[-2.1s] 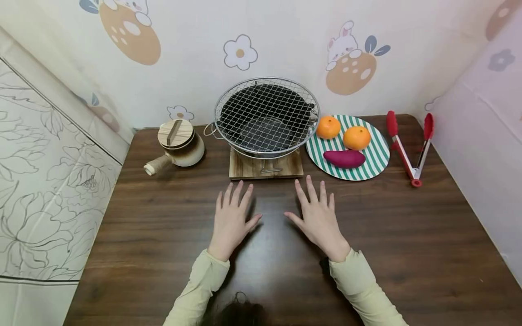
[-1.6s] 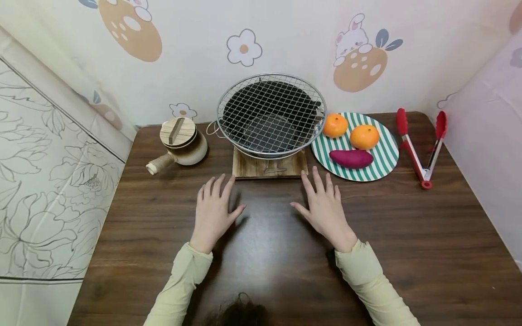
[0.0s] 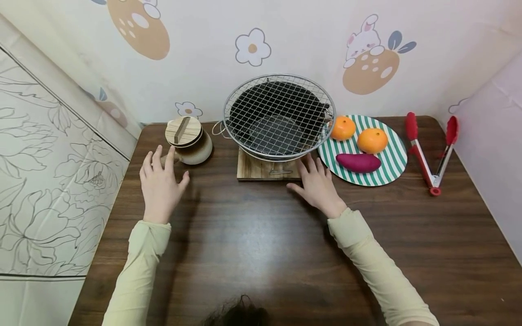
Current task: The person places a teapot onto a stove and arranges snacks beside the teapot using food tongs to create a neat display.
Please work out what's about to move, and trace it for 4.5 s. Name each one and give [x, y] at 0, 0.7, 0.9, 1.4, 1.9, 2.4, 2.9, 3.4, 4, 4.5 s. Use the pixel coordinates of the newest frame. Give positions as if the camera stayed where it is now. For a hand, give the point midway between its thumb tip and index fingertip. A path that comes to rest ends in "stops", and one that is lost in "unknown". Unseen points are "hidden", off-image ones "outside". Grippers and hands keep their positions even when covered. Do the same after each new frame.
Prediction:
ceramic teapot with wooden lid: [189, 142] [189, 142] [189, 142] [189, 142] [189, 143] [189, 143] [181, 140] [176, 124] [179, 99] [196, 84]
left hand: [186, 159] [177, 149] [177, 149] [176, 153] [178, 161] [179, 161] [171, 157] [165, 142] [167, 120] [184, 107]

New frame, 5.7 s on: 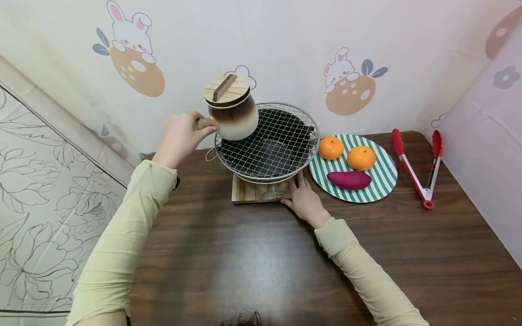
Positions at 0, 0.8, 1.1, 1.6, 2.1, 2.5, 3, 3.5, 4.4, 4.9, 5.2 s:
ceramic teapot with wooden lid: [232, 108] [243, 111] stops
left hand: [217, 126] [228, 127] [228, 124] [224, 123] [206, 126] [197, 152] [216, 175] [239, 185] [257, 191] stops
right hand: [293, 189] [292, 188] [292, 188] [293, 189] [293, 188] [292, 188] [292, 188] [293, 188] [294, 188] [313, 181] [343, 172]

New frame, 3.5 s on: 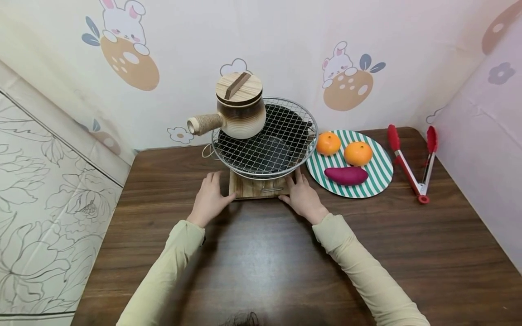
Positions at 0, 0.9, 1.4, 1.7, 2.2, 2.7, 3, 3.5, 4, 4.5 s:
left hand: [237, 182] [255, 187] stops
right hand: [291, 185] [292, 185] [311, 178] [341, 168] [396, 164] [420, 164] [424, 165] [428, 166] [435, 164] [437, 169]

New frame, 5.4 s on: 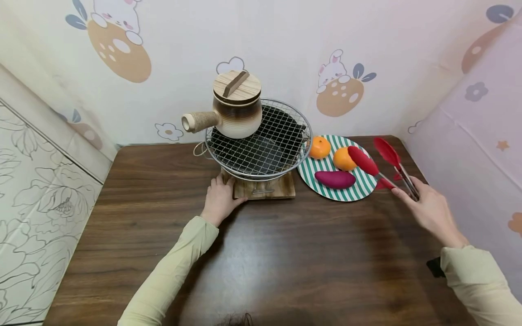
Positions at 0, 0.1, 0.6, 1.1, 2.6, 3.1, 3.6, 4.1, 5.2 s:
red-tipped metal tongs: [393, 175] [389, 179] [374, 185] [368, 190] [361, 193] [362, 188] [368, 173] [368, 153] [338, 131]
purple sweet potato: [335, 179] [335, 179] [335, 179] [335, 179] [334, 176] [334, 170] [338, 150] [337, 127] [308, 109]
right hand: [410, 186] [407, 186] [398, 194] [393, 199] [384, 199] [388, 195] [394, 180] [392, 163] [365, 136]

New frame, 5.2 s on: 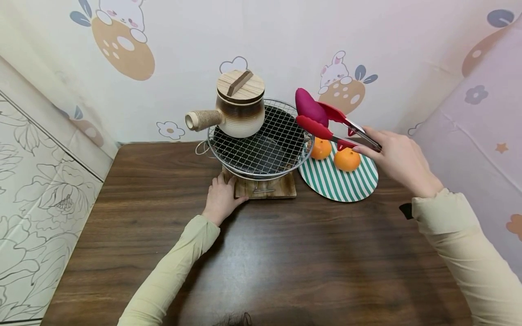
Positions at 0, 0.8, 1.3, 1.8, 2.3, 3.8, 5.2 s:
red-tipped metal tongs: [342, 131] [320, 126] [315, 126] [314, 126] [331, 119] [379, 155] [369, 176]
purple sweet potato: [312, 110] [287, 109] [284, 113] stops
right hand: [367, 137] [343, 128] [338, 128] [338, 128] [355, 127] [400, 169] [389, 181]

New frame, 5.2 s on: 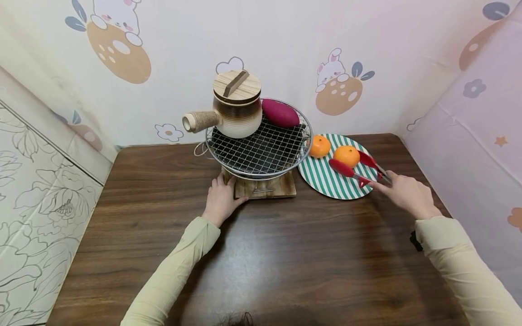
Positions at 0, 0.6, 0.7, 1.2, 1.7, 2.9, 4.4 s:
red-tipped metal tongs: [369, 173] [369, 172] [369, 171] [379, 161] [381, 146] [339, 154] [326, 153]
orange tangerine: [347, 157] [349, 155] [349, 155] [358, 141] [356, 123] [306, 132] [288, 135]
right hand: [389, 178] [390, 178] [390, 178] [400, 167] [401, 157] [364, 159] [351, 156]

